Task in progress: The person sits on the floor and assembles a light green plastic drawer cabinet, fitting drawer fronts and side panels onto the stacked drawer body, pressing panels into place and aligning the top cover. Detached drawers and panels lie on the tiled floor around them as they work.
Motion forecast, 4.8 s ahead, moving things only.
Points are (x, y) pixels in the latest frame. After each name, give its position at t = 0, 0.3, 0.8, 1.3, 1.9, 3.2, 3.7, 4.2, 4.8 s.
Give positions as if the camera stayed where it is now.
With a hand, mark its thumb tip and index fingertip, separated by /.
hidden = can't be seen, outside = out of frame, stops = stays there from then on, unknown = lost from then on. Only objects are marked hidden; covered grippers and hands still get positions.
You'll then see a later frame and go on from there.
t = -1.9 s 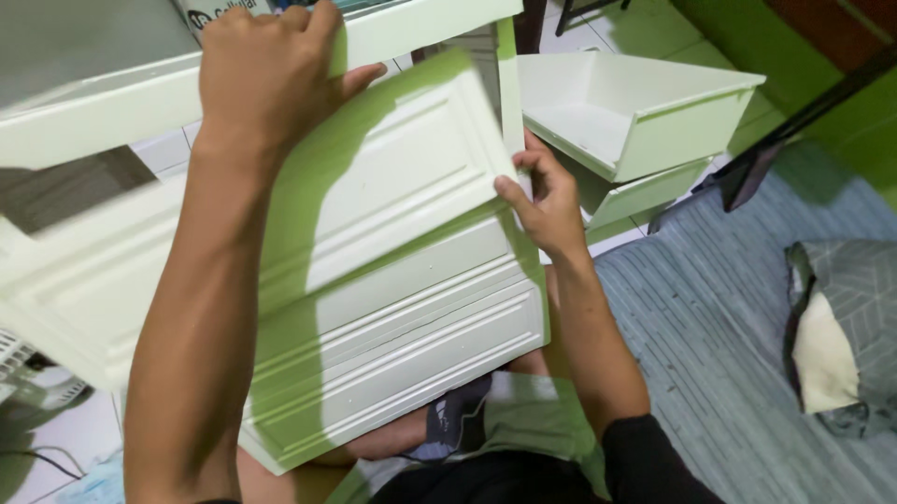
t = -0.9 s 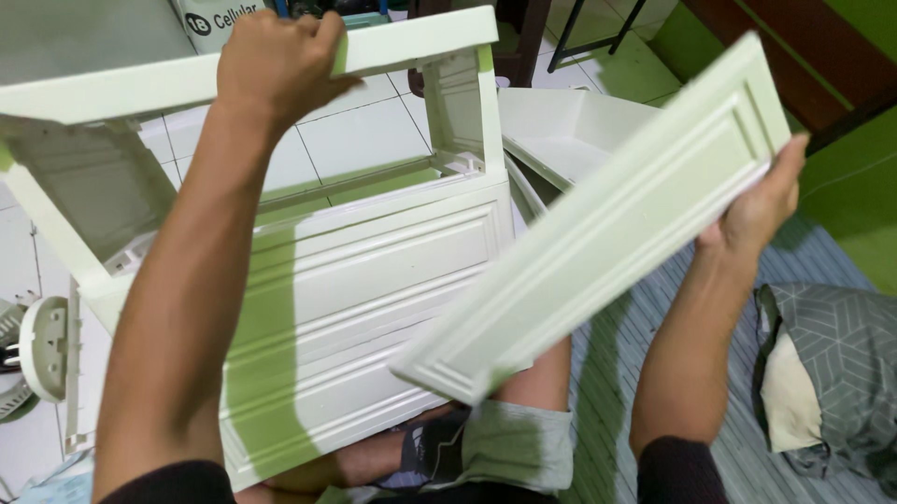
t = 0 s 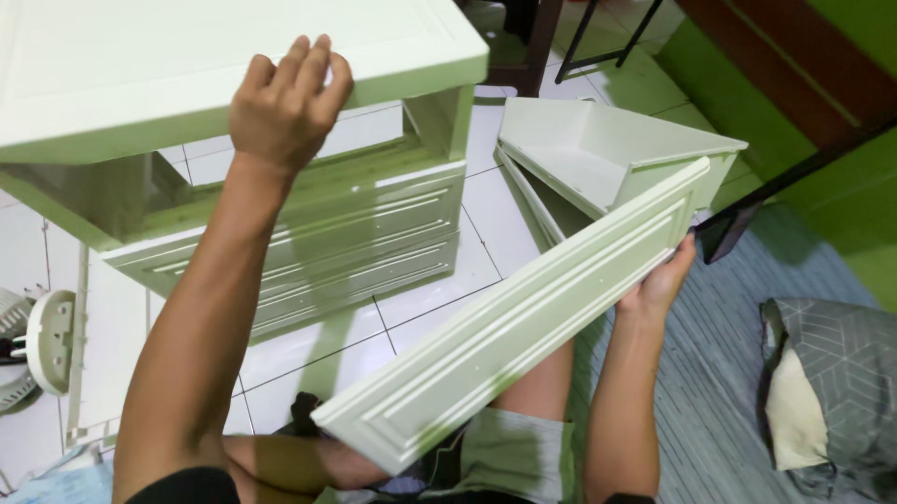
long light green embossed plastic panel: (526, 319) (507, 360) (489, 346) (316, 408) (301, 494) (345, 454) (346, 399) (348, 359) (342, 364)
light green plastic drawer cabinet body: (280, 203) (296, 229) (312, 245) (312, 245) (341, 231) (340, 229) (304, 234) (300, 238) (279, 221)
light green rectangular cabinet top cover: (217, 42) (248, 117) (262, 126) (262, 126) (297, 126) (306, 111) (255, 133) (247, 142) (217, 109)
left hand: (318, 64)/(322, 63) (370, 141)/(373, 138) (244, 317)/(248, 306) outside outside (120, 419)/(164, 422) (151, 291)/(195, 305) (194, 238)/(233, 259) (63, 375)/(113, 356)
right hand: (692, 233)/(661, 206) (663, 265)/(631, 249) (592, 256)/(584, 257) (466, 273)/(447, 280) (199, 239)/(193, 226) (211, 289)/(240, 274) (254, 232)/(281, 233) (405, 175)/(410, 174) (516, 357)/(478, 289)

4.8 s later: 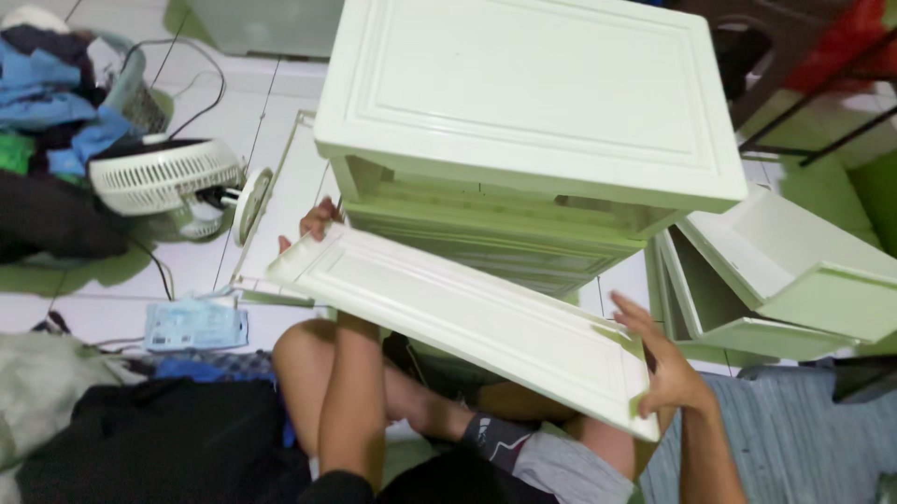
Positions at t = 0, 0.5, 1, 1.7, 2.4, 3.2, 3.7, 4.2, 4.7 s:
long light green embossed plastic panel: (469, 322) (509, 262) (523, 210) (518, 189) (484, 195) (494, 177) (503, 162) (527, 141) (536, 120)
light green plastic drawer cabinet body: (505, 203) (505, 203) (505, 203) (505, 203) (505, 203) (505, 203) (505, 203) (505, 203) (478, 123)
light green rectangular cabinet top cover: (530, 87) (530, 87) (530, 87) (530, 87) (530, 87) (530, 87) (530, 87) (530, 87) (500, 19)
left hand: (268, 231)/(305, 233) (332, 185)/(321, 163) (329, 180)/(333, 155) (363, 132)/(340, 104) (367, 167)/(322, 120) (391, 152)/(314, 136) (395, 133)/(321, 113) (385, 119)/(348, 102) (434, 120)/(386, 104)
right hand: (627, 392)/(611, 314) (669, 280)/(673, 259) (667, 225)/(664, 222) (763, 211)/(747, 161) (724, 181)/(695, 161) (696, 159)/(699, 142) (707, 141)/(725, 133) (724, 103)/(743, 94) (476, 114)/(474, 42)

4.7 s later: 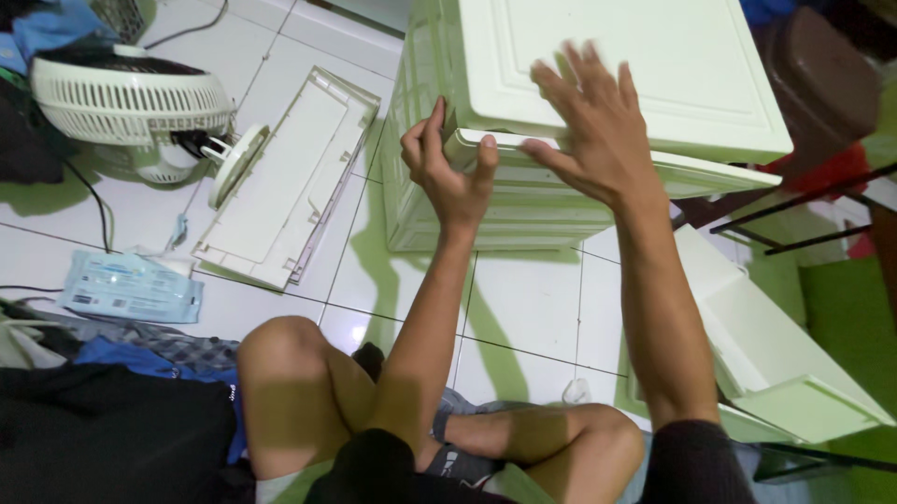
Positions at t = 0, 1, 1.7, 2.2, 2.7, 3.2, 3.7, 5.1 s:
long light green embossed plastic panel: (603, 171) (595, 174) (588, 174) (577, 161) (559, 148) (584, 146) (594, 144) (597, 152)
light green plastic drawer cabinet body: (540, 154) (496, 114) stops
light green rectangular cabinet top cover: (617, 59) (586, 35) stops
left hand: (494, 137)/(440, 100) (509, 128)/(449, 96) (509, 133)/(456, 101) (514, 136)/(456, 104) (526, 117)/(464, 87) (523, 125)/(473, 82) (496, 129)/(502, 62) (480, 117)/(462, 145)
right hand: (540, 144)/(563, 66) (522, 138)/(524, 51) (518, 130)/(522, 62) (530, 133)/(507, 88) (544, 134)/(535, 100) (538, 130)/(543, 132) (500, 130)/(514, 130) (502, 126)/(522, 125)

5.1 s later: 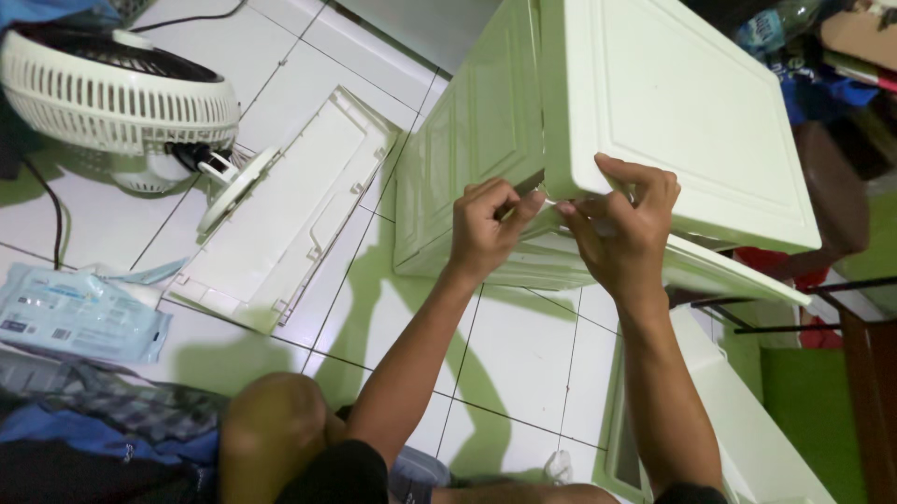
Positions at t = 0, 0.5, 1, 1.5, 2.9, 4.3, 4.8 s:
long light green embossed plastic panel: (666, 263) (657, 264) (633, 252) (623, 246) (568, 346) hidden hidden
light green plastic drawer cabinet body: (547, 175) (547, 175) (547, 175) (547, 175) (610, 230) (615, 331) (579, 289)
light green rectangular cabinet top cover: (687, 119) (687, 119) (687, 119) (687, 119) (701, 178) (691, 389) (610, 413)
left hand: (541, 199)/(509, 218) (553, 204)/(517, 198) (543, 198)/(504, 194) (540, 190)/(501, 191) (411, 285)/(397, 278) (367, 303)/(376, 287) (416, 302)/(438, 310)
right hand: (561, 210)/(585, 216) (561, 214)/(598, 210) (587, 212)/(608, 215) (580, 217)/(610, 207) (611, 209)/(603, 167) (503, 456)/(501, 451) (459, 439)/(465, 428)

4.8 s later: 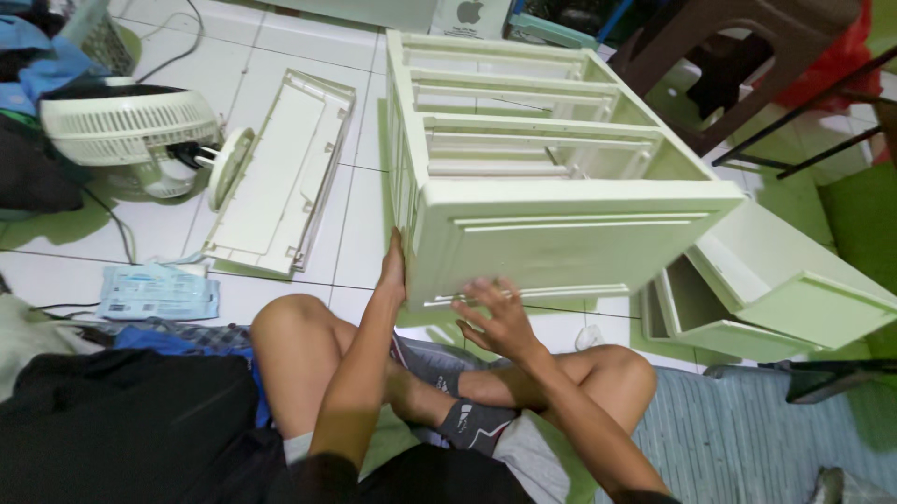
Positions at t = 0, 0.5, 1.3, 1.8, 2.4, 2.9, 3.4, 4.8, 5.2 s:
long light green embossed plastic panel: hidden (489, 273) (489, 273) (489, 273) (489, 273) (489, 273) (489, 273) (507, 252) (546, 155)
light green plastic drawer cabinet body: (533, 161) (512, 174) (513, 165) (489, 143) (487, 81) (499, 94) (523, 157) (521, 148) (521, 148)
light green rectangular cabinet top cover: (568, 245) (535, 278) (577, 270) (569, 163) (558, 23) (556, 1) (580, 59) (578, 45) (578, 45)
left hand: (397, 220)/(426, 228) (403, 217)/(420, 233) (400, 214)/(419, 219) (430, 219)/(460, 208) (397, 132)/(423, 120) (376, 102)/(405, 92) (363, 115)/(400, 129) (399, 254)/(387, 239) (380, 156)/(372, 125)
right hand: (461, 317)/(455, 300) (441, 305)/(478, 294) (545, 290)/(572, 256) unknown

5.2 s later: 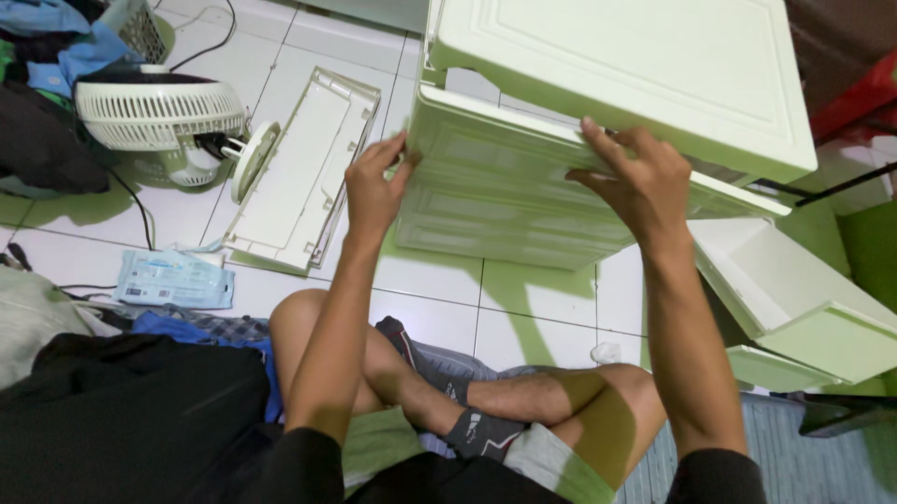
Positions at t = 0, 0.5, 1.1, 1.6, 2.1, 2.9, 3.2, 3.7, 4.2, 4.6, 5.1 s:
long light green embossed plastic panel: (582, 168) (588, 163) (587, 152) (579, 146) (584, 145) (566, 150) (568, 142) (549, 144) (558, 140) (561, 149) (548, 139)
light green rectangular cabinet top cover: (624, 63) (624, 63) (624, 63) (624, 63) (624, 63) (624, 63) (624, 63) (633, 47) (647, 34) (652, 35) (720, 31)
left hand: (410, 159)/(405, 127) (421, 167)/(406, 136) (437, 95)/(408, 45) (428, 92)/(399, 54) (429, 77)/(405, 45) (494, 99)/(500, 87) (553, 119)/(545, 110) (541, 104)/(604, 61) (560, 58)/(608, 52) (575, 52)/(615, 42) (593, 39)/(641, 13)
right hand: (571, 174)/(584, 122) (567, 178)/(581, 130) (572, 143)/(574, 111) (562, 124)/(562, 106) (579, 126)/(581, 101) (717, 166)/(746, 152) (708, 167)/(727, 168) (701, 167)/(721, 178) (690, 158)/(743, 157) (695, 163)/(792, 158) (679, 160)/(775, 163)

